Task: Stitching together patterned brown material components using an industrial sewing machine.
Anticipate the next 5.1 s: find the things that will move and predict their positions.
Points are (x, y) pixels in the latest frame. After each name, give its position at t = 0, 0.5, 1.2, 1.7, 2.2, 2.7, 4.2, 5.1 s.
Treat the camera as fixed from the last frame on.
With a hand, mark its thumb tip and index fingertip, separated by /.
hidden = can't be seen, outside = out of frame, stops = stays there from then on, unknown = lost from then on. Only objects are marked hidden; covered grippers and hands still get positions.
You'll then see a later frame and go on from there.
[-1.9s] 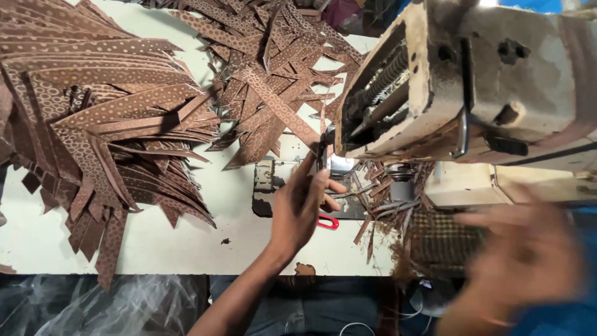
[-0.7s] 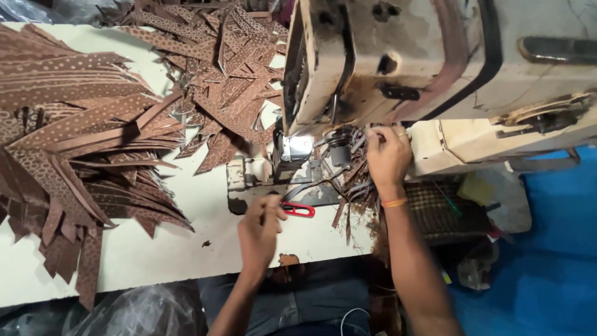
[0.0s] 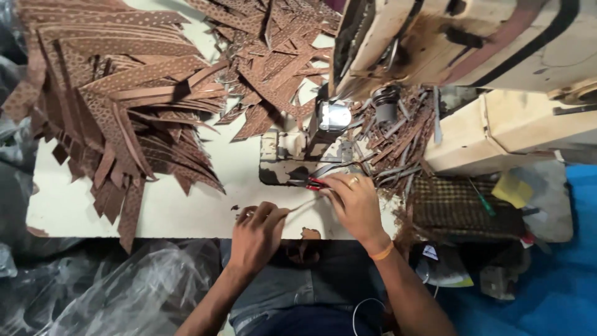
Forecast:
red thread snips: (312, 184) (321, 208) (318, 210) (313, 214) (331, 207) (313, 217) (343, 190) (343, 190)
V-shaped brown patterned strap: (103, 88) (103, 88) (103, 88) (103, 88) (103, 88) (103, 88) (322, 215) (321, 229)
thin brown strip: (303, 204) (311, 194) (313, 196) (313, 195) (312, 197) (311, 197) (301, 186) (323, 207)
left hand: (284, 222)/(287, 211) (285, 227)/(294, 206) (286, 235)/(293, 212) (300, 241)/(292, 212) (299, 246)/(292, 212) (297, 246)/(291, 213) (303, 214)/(302, 206) (312, 228)/(318, 221)
right hand: (322, 191)/(321, 182) (327, 216)/(328, 205) (326, 215)/(330, 211) (315, 222)/(319, 217) (330, 215)/(332, 213) (312, 225)/(316, 217) (318, 222)/(311, 212) (325, 229)/(320, 221)

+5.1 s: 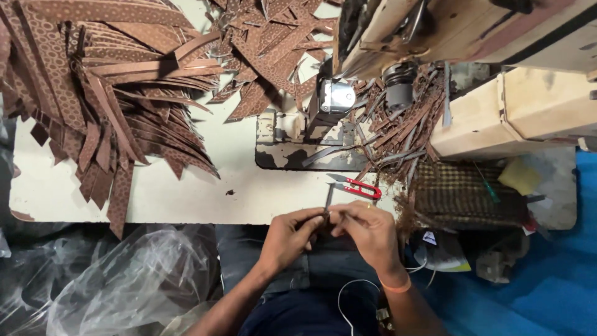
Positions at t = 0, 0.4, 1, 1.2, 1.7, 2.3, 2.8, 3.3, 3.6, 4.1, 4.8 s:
V-shaped brown patterned strap: (272, 77) (272, 77) (272, 77) (272, 77) (272, 77) (272, 77) (272, 77) (272, 77) (272, 77) (272, 77) (276, 113)
V-shaped brown patterned strap: (326, 220) (341, 238) (342, 238) (341, 232) (326, 184) (324, 85) (328, 74) (320, 75) (321, 75) (312, 94) (334, 110)
thin brown strip: (329, 198) (334, 211) (333, 209) (331, 206) (326, 158) (323, 83) (324, 78) (327, 83) (329, 84) (359, 95) (359, 95)
left hand: (318, 219)/(323, 213) (329, 238)/(329, 226) (332, 236)/(322, 228) (328, 231)/(322, 225) (316, 184)/(302, 168) (316, 95)/(312, 89) (319, 93)/(311, 84) (317, 95)/(312, 69) (317, 94)/(317, 68) (314, 106)/(318, 86) (278, 116)/(272, 113)
right hand: (333, 222)/(327, 213) (337, 209)/(334, 203) (334, 196)/(347, 189) (333, 193)/(345, 186) (326, 198)/(335, 175) (321, 98)/(327, 85) (326, 99)/(333, 71) (334, 92)/(335, 80) (335, 88)/(336, 76) (365, 100)/(373, 87) (365, 182)/(365, 177)

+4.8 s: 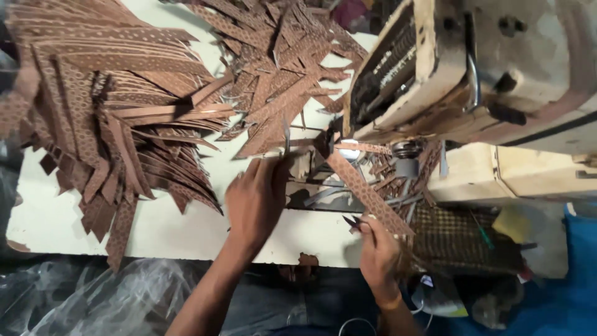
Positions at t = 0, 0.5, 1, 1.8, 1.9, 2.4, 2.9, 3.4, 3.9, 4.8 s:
red thread snips: (358, 225) (315, 207) (327, 204) (334, 197) (334, 197) (334, 197) (334, 197) (334, 197) (334, 197) (321, 219)
V-shaped brown patterned strap: (280, 152) (265, 160) (248, 80) (293, 52) stops
V-shaped brown patterned strap: (341, 168) (341, 168) (341, 168) (313, 118) (315, 114) (322, 99) (300, 84) (282, 131) stops
thin brown strip: (366, 147) (366, 147) (366, 147) (332, 128) (332, 126) (337, 142) (317, 111) (308, 118) (297, 126) (297, 126)
thin brown strip: hidden hidden hidden hidden hidden hidden hidden (415, 142) (311, 232) (309, 216)
left hand: (284, 162)/(278, 159) (253, 193)/(249, 186) (207, 138)/(218, 90) (330, 164)/(327, 137) (330, 158)/(326, 132) (318, 118)/(328, 133) (302, 94)/(309, 112) (312, 203)/(317, 199) (299, 240)/(305, 218) (308, 223)/(298, 217)
right hand: (364, 224)/(364, 217) (315, 185)/(304, 197) (312, 210)/(319, 199) (333, 178)/(348, 137) (353, 173)/(357, 140) unknown

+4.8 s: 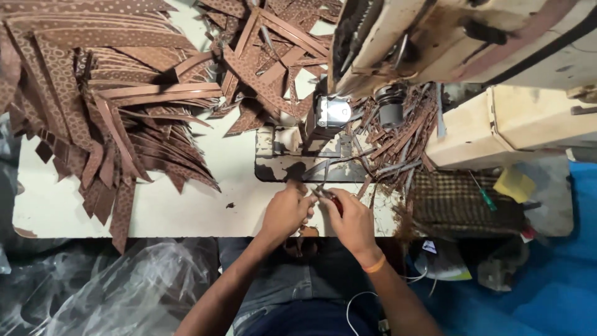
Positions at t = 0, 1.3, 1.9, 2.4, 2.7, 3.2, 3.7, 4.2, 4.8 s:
red thread snips: (324, 194) (316, 217) (314, 214) (350, 197) (374, 185) stops
V-shaped brown patterned strap: (104, 96) (104, 96) (104, 96) (104, 96) (104, 96) (129, 112) (328, 214) (325, 210) (331, 234)
thin brown strip: (312, 190) (314, 197) (316, 195) (303, 195) (308, 184) (312, 188) (320, 196) (321, 229) (330, 210)
left hand: (310, 197)/(301, 193) (298, 209)/(288, 208) (298, 210)/(288, 209) (292, 210)/(287, 208) (297, 220)/(294, 210) (136, 138)/(123, 132) (314, 211)/(316, 202) (315, 209)/(317, 202) (331, 237)/(334, 231)
right hand: (328, 199)/(332, 192) (323, 211)/(329, 210) (324, 208)/(331, 208) (342, 187)/(351, 178) (313, 198)/(312, 193) (323, 213)/(319, 198) (327, 219)/(321, 207) (334, 247)/(326, 235) (338, 214)/(333, 207)

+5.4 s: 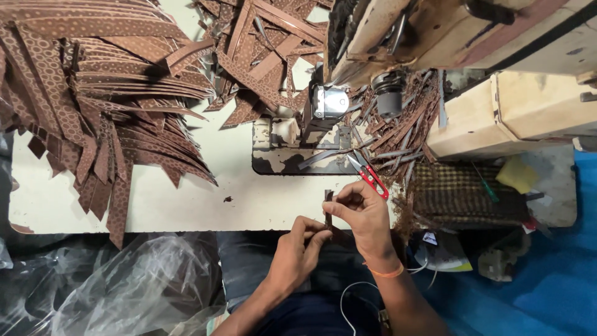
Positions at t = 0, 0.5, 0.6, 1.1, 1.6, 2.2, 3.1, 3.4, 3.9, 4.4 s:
red thread snips: (369, 175) (369, 175) (369, 175) hidden hidden hidden (367, 168) (368, 169) (374, 162) (309, 166)
V-shaped brown patterned strap: (271, 95) (271, 95) (271, 95) (271, 95) (271, 95) (271, 95) (271, 95) (271, 95) (273, 111) (269, 121)
V-shaped brown patterned strap: (334, 233) (335, 230) (324, 219) (328, 137) (322, 105) (325, 94) (320, 111) (321, 112) (324, 120) (324, 120)
thin brown strip: (328, 207) (328, 204) (318, 193) (324, 122) (316, 86) (312, 65) (340, 100) stops
left hand: (326, 235)/(319, 225) (324, 230)/(318, 223) (317, 222)/(310, 213) (325, 138)/(307, 124) (316, 104)/(298, 101) (318, 100)/(306, 87) (317, 112)/(324, 101) (319, 115)/(322, 101) (288, 117)/(252, 89) (268, 133)/(264, 126)
right hand: (328, 208)/(339, 199) (331, 201)/(339, 191) (331, 207)/(333, 195) (330, 154)/(331, 115) (319, 122)/(324, 94) (325, 110)/(330, 86) (369, 169)/(375, 156) (370, 189)/(370, 162) (374, 174)/(376, 163) (311, 148)/(303, 167)

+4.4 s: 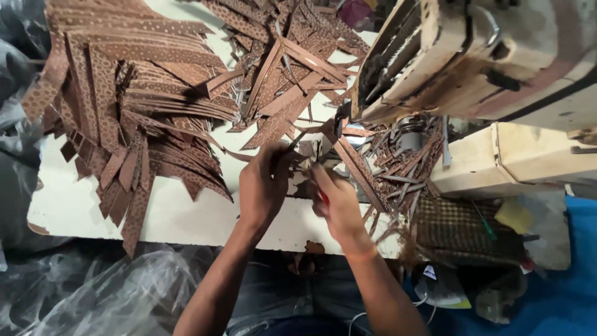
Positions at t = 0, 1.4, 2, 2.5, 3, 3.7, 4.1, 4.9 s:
red thread snips: (320, 189) (342, 187) (342, 187) (342, 187) (342, 187) (342, 187) (342, 187) (335, 215)
V-shaped brown patterned strap: (343, 149) (326, 132) (330, 117) (298, 75) (293, 117) stops
thin brown strip: (358, 133) (342, 136) (344, 116) (315, 104) (307, 128) stops
thin brown strip: hidden hidden hidden hidden (411, 181) (309, 227) (307, 208) (319, 213)
left hand: (289, 157)/(286, 150) (333, 150)/(337, 134) (334, 139)/(336, 127) (318, 76)/(324, 90) (341, 189)/(346, 187) (293, 224)/(307, 234) (298, 217)/(296, 209) (304, 219)/(295, 216)
right hand: (326, 173)/(317, 190) (365, 158)/(357, 126) (496, 171)/(507, 154) unknown

